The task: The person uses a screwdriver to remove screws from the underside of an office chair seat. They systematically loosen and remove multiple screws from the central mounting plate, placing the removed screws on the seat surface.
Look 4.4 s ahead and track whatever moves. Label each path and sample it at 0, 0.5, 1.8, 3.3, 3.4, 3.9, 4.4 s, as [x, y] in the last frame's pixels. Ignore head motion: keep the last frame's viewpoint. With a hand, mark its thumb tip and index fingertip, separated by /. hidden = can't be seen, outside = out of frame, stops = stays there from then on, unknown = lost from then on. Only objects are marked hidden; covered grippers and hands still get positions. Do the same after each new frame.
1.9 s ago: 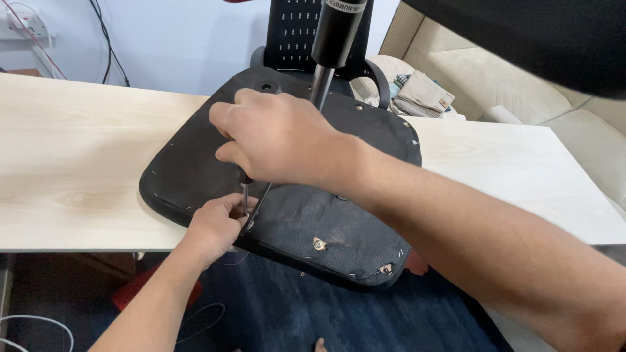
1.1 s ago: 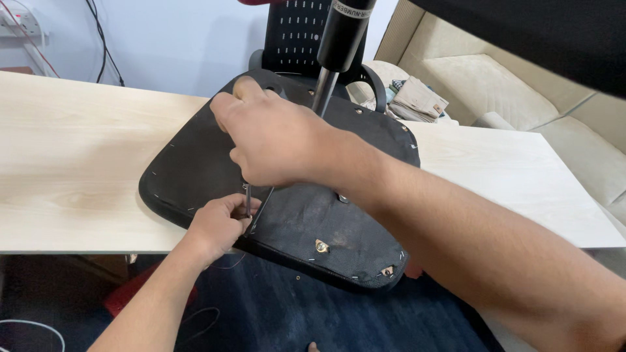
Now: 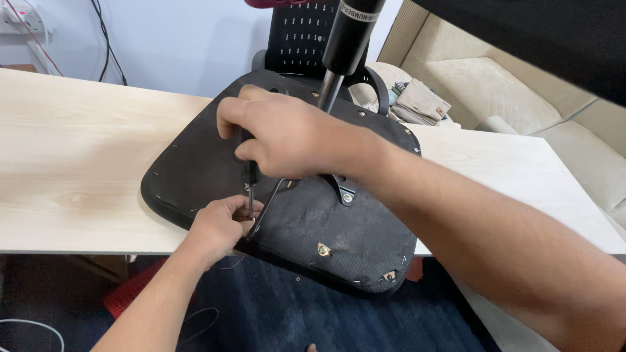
black-handled screwdriver: [249, 172] [243, 181] [246, 207] [248, 195] [249, 208] [245, 195] [241, 183]
left hand: [251, 223]/[261, 208] [267, 219]/[260, 210] [259, 217]/[262, 220] [252, 220]/[261, 215] stops
right hand: [242, 154]/[229, 131] [237, 160]/[219, 128] [202, 168]/[169, 127] [231, 167]/[228, 136] [224, 163]/[208, 120] [231, 166]/[194, 129] [222, 165]/[202, 122]

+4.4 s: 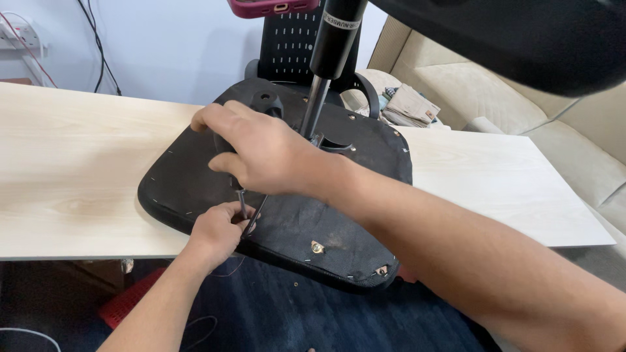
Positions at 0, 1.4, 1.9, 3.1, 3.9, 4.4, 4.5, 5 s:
black-handled screwdriver: [237, 182] [261, 171] [253, 174] [250, 176] [246, 202] [223, 212] [218, 211] [205, 186]
left hand: [249, 220]/[255, 215] [255, 223]/[255, 218] [259, 223]/[254, 218] [256, 221]/[262, 214] [249, 225]/[257, 224] [252, 221]/[248, 229] [254, 212]/[250, 227] [251, 221]/[261, 209]
right hand: [218, 165]/[199, 125] [252, 150]/[256, 129] [241, 148]/[248, 124] [235, 156]/[246, 133] [240, 194]/[251, 166] [252, 195]/[233, 185] [245, 188]/[227, 179] [208, 165]/[197, 157]

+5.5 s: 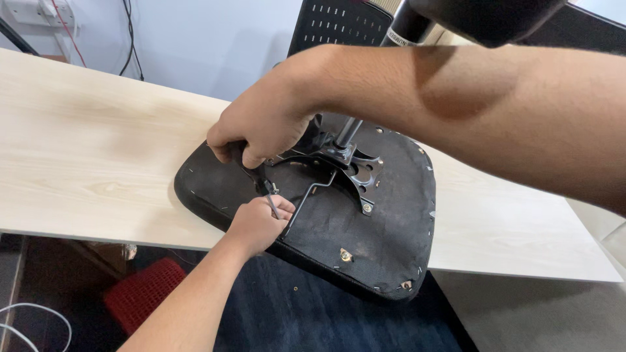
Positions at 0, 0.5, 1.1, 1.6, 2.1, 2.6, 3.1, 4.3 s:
black-handled screwdriver: [260, 179] [286, 183] [290, 179] [286, 184] [290, 178] [297, 172] [302, 170] [301, 187]
left hand: [283, 221]/[292, 211] [284, 214]/[289, 211] [278, 224]/[289, 212] [277, 230]/[289, 211] [278, 225]/[289, 211] [276, 228]/[288, 210] [275, 231]/[290, 214] [291, 232]/[291, 214]
right hand: [259, 160]/[235, 155] [284, 173]/[261, 147] [278, 164]/[278, 139] [267, 160]/[261, 133] [276, 160]/[270, 122] [290, 157]/[291, 127] [294, 150]/[298, 118] [299, 163]/[295, 126]

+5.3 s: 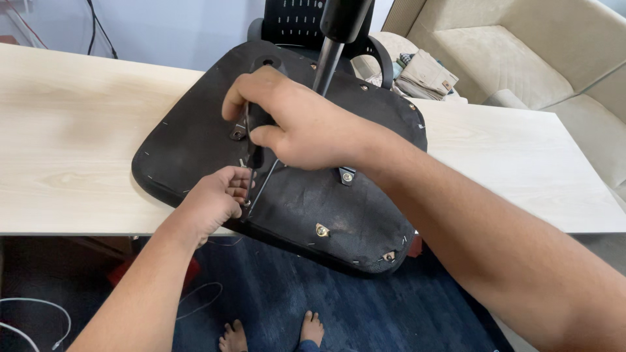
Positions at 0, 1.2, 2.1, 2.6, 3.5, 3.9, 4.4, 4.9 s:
black-handled screwdriver: [255, 154] [254, 155] [247, 156] [259, 152] [236, 149] [235, 152] [247, 157] [241, 160]
left hand: [239, 215]/[257, 178] [259, 205]/[258, 189] [271, 157]/[258, 154] [278, 159]/[265, 148] [254, 156]/[247, 154] [257, 158]/[243, 156] [274, 170]/[256, 160] [269, 168]/[258, 157]
right hand: [251, 140]/[229, 115] [252, 135]/[233, 113] [235, 140]/[259, 114] [256, 141]/[276, 124] [237, 149]/[227, 119] [222, 136]/[238, 116] [233, 132]/[256, 121] [253, 158]/[252, 130]

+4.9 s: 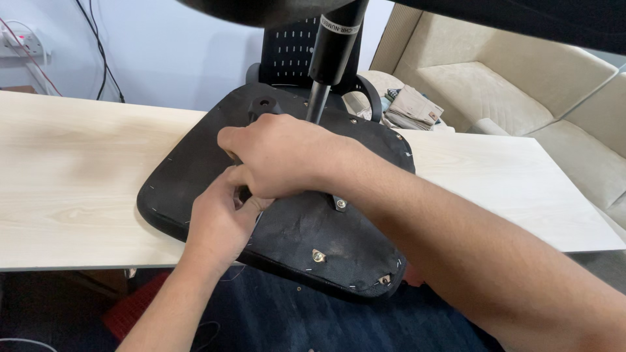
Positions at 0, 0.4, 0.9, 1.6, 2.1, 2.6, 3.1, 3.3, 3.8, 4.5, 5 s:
black-handled screwdriver: [243, 192] [239, 178] [248, 175] [240, 177] [242, 176] [241, 178] [259, 181] [256, 179] [240, 191] stops
left hand: [268, 198]/[258, 188] [258, 187]/[247, 176] [265, 182]/[257, 167] [261, 182]/[248, 163] [262, 186]/[255, 176] [259, 187]/[253, 178] [256, 184]/[254, 165] [232, 199]/[241, 189] [244, 230]/[247, 228] [246, 232]/[249, 229] [246, 233]/[250, 233]
right hand: [253, 189]/[252, 164] [254, 181]/[236, 160] [252, 170]/[241, 147] [252, 175]/[228, 152] [241, 175]/[241, 149] [241, 179]/[243, 153] [244, 160]/[251, 151] [262, 164]/[254, 149] [231, 182]/[235, 155] [225, 170]/[241, 153] [227, 179]/[242, 155]

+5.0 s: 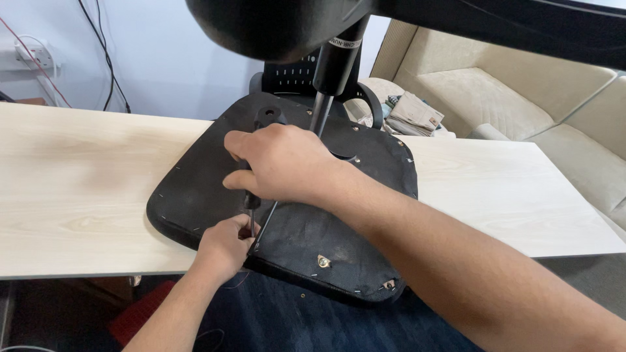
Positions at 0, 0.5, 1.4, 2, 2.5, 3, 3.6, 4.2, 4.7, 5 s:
black-handled screwdriver: [252, 197] [246, 195] [260, 200] [247, 212] [251, 203] [247, 200] [241, 207] [242, 199] [251, 196] [250, 196]
right hand: [238, 186]/[252, 163] [232, 189]/[222, 158] [246, 193]/[216, 165] [233, 194]/[209, 151] [243, 191]/[229, 152] [232, 182]/[226, 150] [229, 184]/[207, 158] [228, 188]/[212, 162] [242, 187]/[236, 166] [247, 185]/[233, 153]

